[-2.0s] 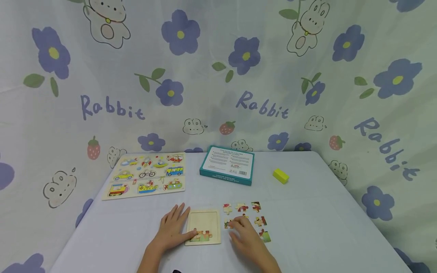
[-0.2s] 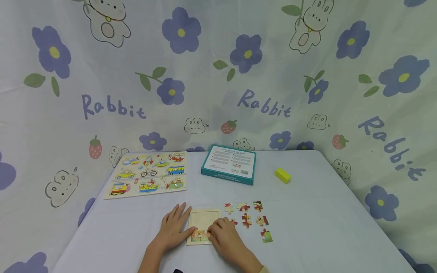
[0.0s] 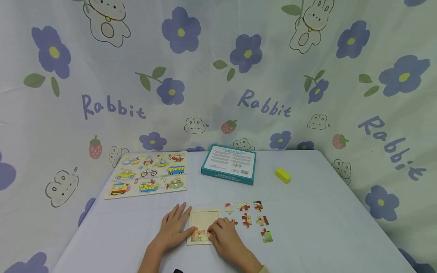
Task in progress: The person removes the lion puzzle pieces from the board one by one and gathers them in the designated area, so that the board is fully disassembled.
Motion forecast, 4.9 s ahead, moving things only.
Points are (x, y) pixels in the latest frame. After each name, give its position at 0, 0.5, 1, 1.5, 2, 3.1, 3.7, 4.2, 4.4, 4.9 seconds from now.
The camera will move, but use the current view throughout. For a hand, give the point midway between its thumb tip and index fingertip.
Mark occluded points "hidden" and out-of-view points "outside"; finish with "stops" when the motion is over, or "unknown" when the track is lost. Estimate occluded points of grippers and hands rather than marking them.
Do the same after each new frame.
green and orange jigsaw edge piece: (205, 237) (206, 236) (206, 237) (207, 237) (212, 237) (232, 235) (244, 235) (250, 238) stops
right hand: (204, 238) (204, 238) (204, 238) (204, 238) (210, 235) (231, 230) (243, 229) (248, 231) (249, 233) (250, 236)

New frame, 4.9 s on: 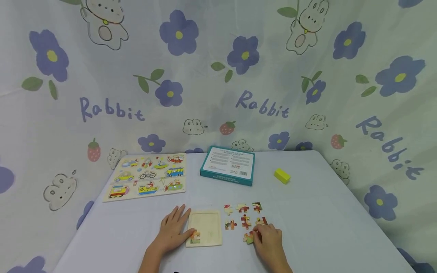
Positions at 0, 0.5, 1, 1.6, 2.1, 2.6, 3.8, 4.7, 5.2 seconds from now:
right hand: (250, 237) (250, 238) (250, 238) (248, 237) (240, 236) (226, 235) (196, 237) (191, 240) (191, 240)

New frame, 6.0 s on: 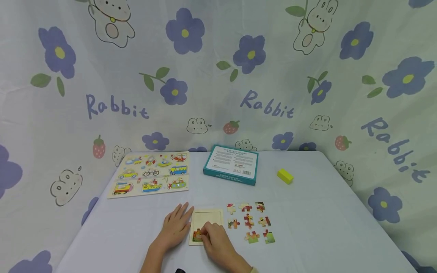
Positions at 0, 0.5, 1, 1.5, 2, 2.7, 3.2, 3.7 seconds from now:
orange and green jigsaw corner piece: (198, 236) (201, 233) (210, 229) (218, 227) (228, 232) (234, 238) stops
right hand: (196, 238) (199, 235) (209, 231) (217, 230) (227, 233) (232, 238) stops

